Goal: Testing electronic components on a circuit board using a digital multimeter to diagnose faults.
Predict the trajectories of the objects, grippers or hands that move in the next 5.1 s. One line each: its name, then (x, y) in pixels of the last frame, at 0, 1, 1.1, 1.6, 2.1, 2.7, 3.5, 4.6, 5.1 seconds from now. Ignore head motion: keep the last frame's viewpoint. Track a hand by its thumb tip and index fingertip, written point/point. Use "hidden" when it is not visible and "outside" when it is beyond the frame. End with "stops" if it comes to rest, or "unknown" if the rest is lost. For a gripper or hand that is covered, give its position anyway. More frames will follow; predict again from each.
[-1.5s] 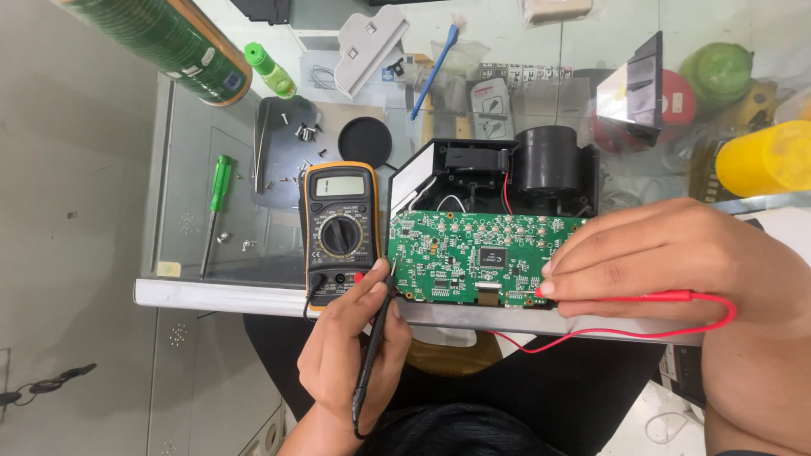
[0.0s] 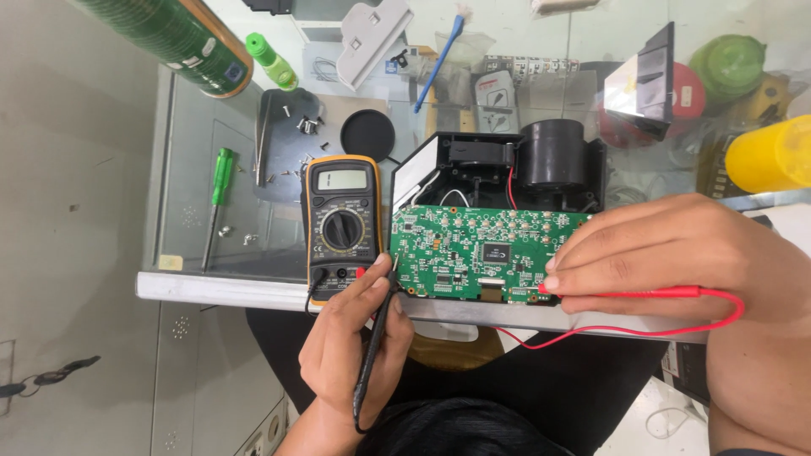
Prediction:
black multimeter probe: (378, 332) (377, 333) (376, 333) (376, 336) (373, 342) (372, 349) (377, 334) (369, 348) (370, 348)
red multimeter probe: (613, 293) (610, 297) (609, 297) (608, 299) (603, 293) (606, 278) (609, 294) stops
right hand: (572, 318)/(557, 293) (575, 317)/(550, 295) (583, 316)/(551, 296) (568, 322)/(551, 305) (569, 308)/(545, 286) (580, 304)/(544, 274) (561, 324)/(549, 292) stops

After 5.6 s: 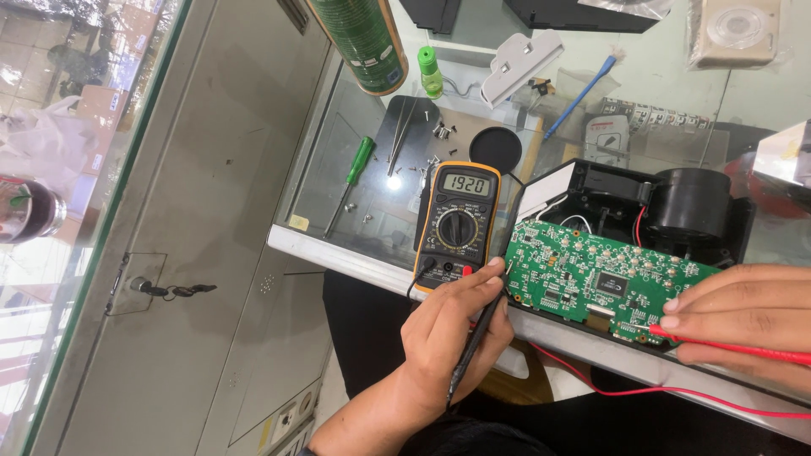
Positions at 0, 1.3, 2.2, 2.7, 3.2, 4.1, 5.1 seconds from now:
black multimeter probe: (478, 333) (479, 328) (482, 322) (479, 327) (482, 324) (481, 328) (428, 331)
red multimeter probe: (730, 346) (745, 335) (742, 338) (737, 343) (745, 342) (740, 343) (739, 347)
left hand: (502, 296)/(495, 286) (503, 301)/(498, 282) (506, 300)/(500, 282) (504, 299)/(498, 286) (504, 299)/(499, 283) (506, 299)/(501, 286) (467, 294)/(465, 275)
right hand: (681, 367)/(658, 327) (680, 351)/(666, 310) (681, 358)/(669, 319) (685, 370)/(652, 328) (683, 361)/(670, 322) (676, 359)/(662, 324) (685, 371)/(655, 324)

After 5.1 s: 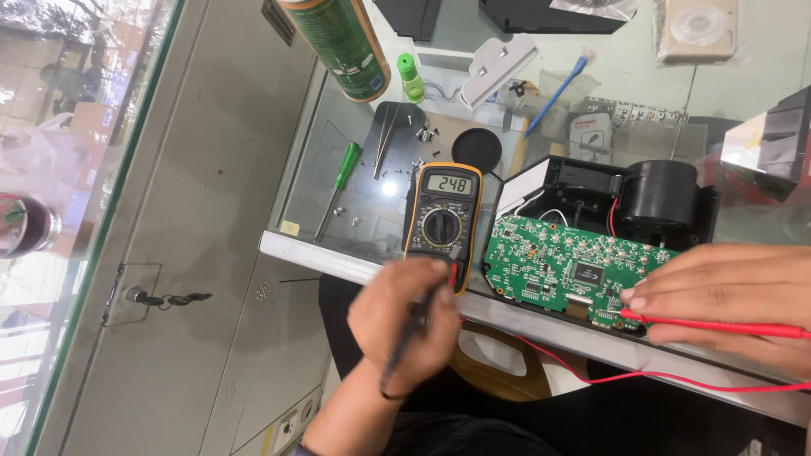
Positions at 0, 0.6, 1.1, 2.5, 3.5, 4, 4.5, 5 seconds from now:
black multimeter probe: (411, 323) (452, 112) (464, 149) (470, 146) (477, 164) (445, 325) (457, 241) (469, 147)
left hand: (446, 286)/(444, 268) (482, 127)/(489, 123) (493, 165)/(504, 167) (498, 161)/(504, 164) (499, 176)/(511, 181) (466, 308)/(481, 257) (456, 247)/(460, 225) (495, 164)/(476, 156)
right hand: (658, 352)/(627, 308) (661, 352)/(626, 311) (672, 340)/(646, 296) (661, 333)/(642, 301) (662, 350)/(633, 310) (657, 346)/(641, 315) (659, 345)/(643, 313) (672, 341)/(646, 303)

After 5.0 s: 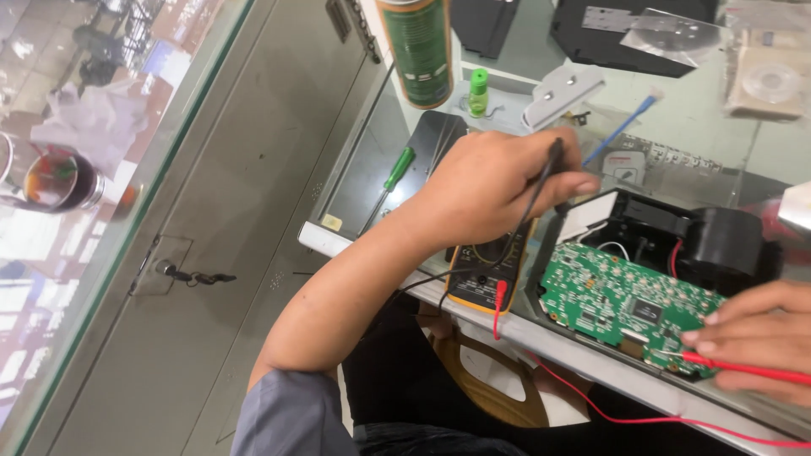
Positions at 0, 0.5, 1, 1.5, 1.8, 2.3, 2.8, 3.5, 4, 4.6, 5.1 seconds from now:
black multimeter probe: (559, 165) (602, 201) (589, 210) (582, 201) (610, 171) (595, 168) (611, 145) (613, 170) (615, 165) (614, 175) (614, 175)
red multimeter probe: (750, 370) (748, 367) (759, 365) (768, 364) (772, 366) (772, 365) (770, 365) (771, 364) (767, 361) (770, 358) (780, 362)
left hand: (589, 184)/(560, 174) (612, 224)/(584, 195) (581, 224)/(574, 205) (578, 224)/(555, 211) (595, 203)/(567, 188) (588, 207)/(555, 192) (605, 184)/(572, 177) (605, 194)/(574, 185) (611, 190)/(585, 179) (525, 163)/(562, 131) outside

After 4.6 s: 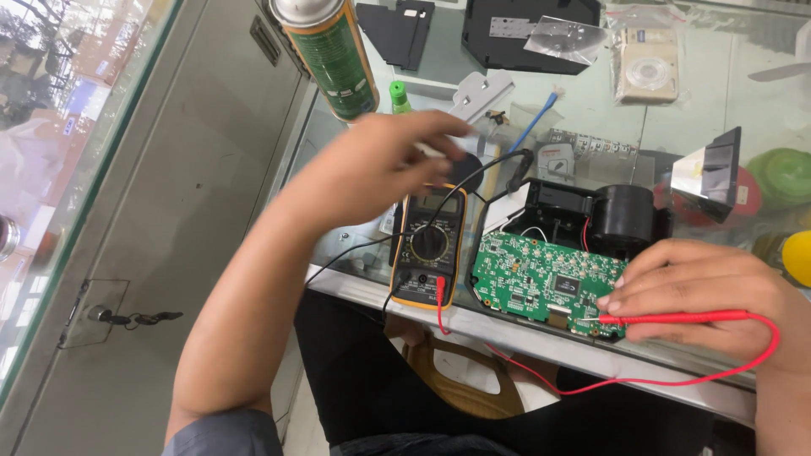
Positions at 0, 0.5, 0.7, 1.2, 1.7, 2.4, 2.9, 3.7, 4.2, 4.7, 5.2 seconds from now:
left hand: (440, 169)/(470, 136) (542, 442)/(552, 431) (549, 400)/(559, 392) (534, 375)/(548, 367) (525, 366)/(540, 359) (520, 363)/(534, 356) stops

